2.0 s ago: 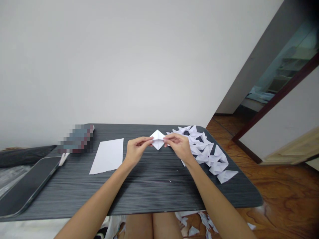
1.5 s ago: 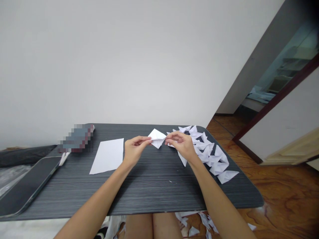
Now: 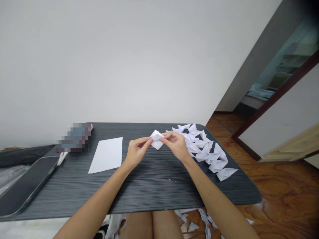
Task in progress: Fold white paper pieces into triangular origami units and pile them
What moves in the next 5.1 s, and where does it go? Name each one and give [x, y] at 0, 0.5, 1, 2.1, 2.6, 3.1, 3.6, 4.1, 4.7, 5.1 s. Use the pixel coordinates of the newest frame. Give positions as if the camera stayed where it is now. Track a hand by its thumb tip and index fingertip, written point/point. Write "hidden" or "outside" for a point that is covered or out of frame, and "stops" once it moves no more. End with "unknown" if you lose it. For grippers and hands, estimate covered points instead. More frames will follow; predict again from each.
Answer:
folded white paper origami boat: [157, 140] [158, 141] [159, 140] [154, 143] [157, 142] [158, 145] [157, 146] stops
left hand: [152, 141]/[156, 139] [154, 143]/[155, 139] [152, 142]/[151, 142] [151, 139]/[154, 135] [151, 145]/[154, 142] [157, 146]/[156, 152] [151, 143]/[155, 143] stops
right hand: [161, 140]/[164, 141] [160, 141]/[161, 138] [159, 140]/[158, 140] [157, 141]/[155, 135] [161, 140]/[157, 142] [157, 145]/[158, 150] [163, 144]/[156, 142] [164, 144]/[156, 142] [160, 144]/[154, 142] [162, 146]/[156, 145]

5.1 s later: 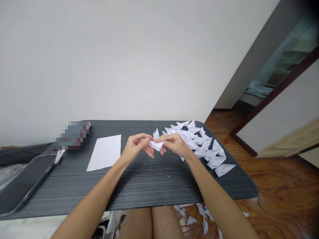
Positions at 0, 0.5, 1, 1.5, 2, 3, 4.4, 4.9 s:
left hand: [152, 141]/[155, 141] [153, 142]/[155, 140] [153, 145]/[153, 146] [152, 141]/[153, 148] [155, 143]/[155, 151] [154, 145]/[156, 133] [157, 142]/[159, 141] [162, 149]/[162, 149]
right hand: [161, 144]/[155, 142] [159, 142]/[154, 139] [155, 142]/[152, 142] [156, 139]/[154, 143] [158, 137]/[156, 140] [156, 142]/[151, 130] [156, 140]/[155, 140] [157, 137]/[157, 141]

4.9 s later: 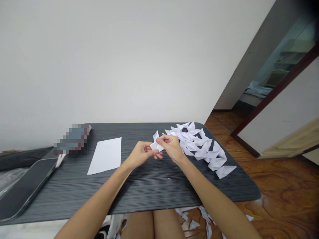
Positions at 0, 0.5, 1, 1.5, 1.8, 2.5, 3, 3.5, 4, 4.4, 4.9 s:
folded white paper origami boat: [157, 146] [153, 145] [154, 146] [157, 143] [157, 143] [155, 140] [155, 138] [156, 141] stops
left hand: [162, 151]/[163, 151] [154, 145]/[154, 140] [153, 143]/[152, 142] [152, 148]/[157, 141] [153, 149]/[157, 142] [150, 145]/[156, 141] [150, 144]/[155, 140] [152, 146]/[156, 143] [153, 147]/[155, 144] [153, 145]/[155, 143] [153, 143]/[153, 137]
right hand: [157, 140]/[157, 143] [155, 142]/[151, 143] [156, 141]/[154, 141] [162, 138]/[158, 138] [164, 138]/[159, 138] [160, 144]/[155, 142] [160, 142]/[156, 144] [159, 145]/[156, 144] [158, 144]/[157, 144] [158, 144]/[161, 145] [158, 140]/[164, 141]

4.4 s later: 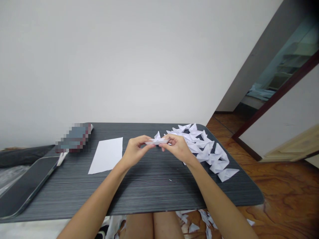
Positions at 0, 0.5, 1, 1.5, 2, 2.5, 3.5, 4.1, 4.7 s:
folded white paper origami boat: [157, 141] [156, 141] [155, 144] [158, 142] [156, 145] [158, 140] [171, 150] [172, 151] [173, 151]
white paper sheet: [107, 155] [107, 155] [107, 155] [107, 155] [107, 155] [107, 155] [102, 160] [147, 132] [158, 135]
left hand: [155, 145]/[156, 144] [155, 144]/[155, 138] [158, 146]/[159, 148] [155, 142]/[156, 136] [157, 148]/[159, 149] [147, 137]/[149, 132] [120, 164]/[117, 154] [130, 135]/[132, 137] [140, 120]/[154, 128]
right hand: [160, 145]/[163, 146] [161, 141]/[166, 142] [160, 141]/[160, 139] [162, 139]/[160, 136] [157, 145]/[158, 145] [164, 138]/[159, 139] [184, 155]/[172, 143] [154, 138]/[149, 135] [166, 133]/[160, 126]

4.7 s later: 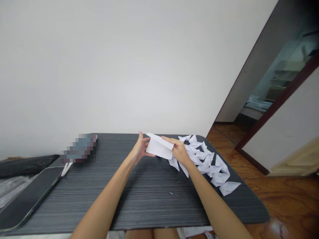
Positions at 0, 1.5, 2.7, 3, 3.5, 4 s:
white paper sheet: [160, 147] [161, 158] [153, 150] [154, 149] [163, 148] [165, 154]
left hand: [143, 132]/[156, 140] [155, 145]/[155, 146] [143, 138]/[144, 140] [144, 138]/[143, 140] [157, 147]/[156, 148] [154, 150]/[156, 151]
right hand: [168, 144]/[162, 138] [165, 148]/[166, 145] [160, 160]/[163, 163] [168, 153]/[165, 155] [168, 145]/[167, 146] [170, 148]/[168, 149]

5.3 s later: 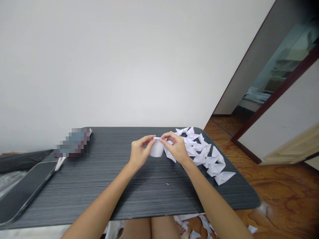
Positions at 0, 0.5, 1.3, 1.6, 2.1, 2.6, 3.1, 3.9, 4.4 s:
white paper sheet: [157, 147] [158, 149] [158, 147] [154, 153] [155, 149] [149, 143] [161, 141] [160, 140] [161, 144]
left hand: [156, 141]/[157, 138] [154, 143]/[156, 142] [152, 140]/[153, 143] [155, 144]/[154, 149] [140, 131]/[141, 138] [143, 132]/[142, 143] [154, 141]/[157, 132] [154, 141]/[155, 141] [155, 142]/[156, 140]
right hand: [161, 140]/[161, 139] [160, 140]/[159, 137] [160, 141]/[159, 146] [154, 149]/[159, 156] [158, 146]/[161, 154] [161, 136]/[158, 139] [164, 134]/[161, 140] [161, 139]/[161, 140] [162, 140]/[166, 141]

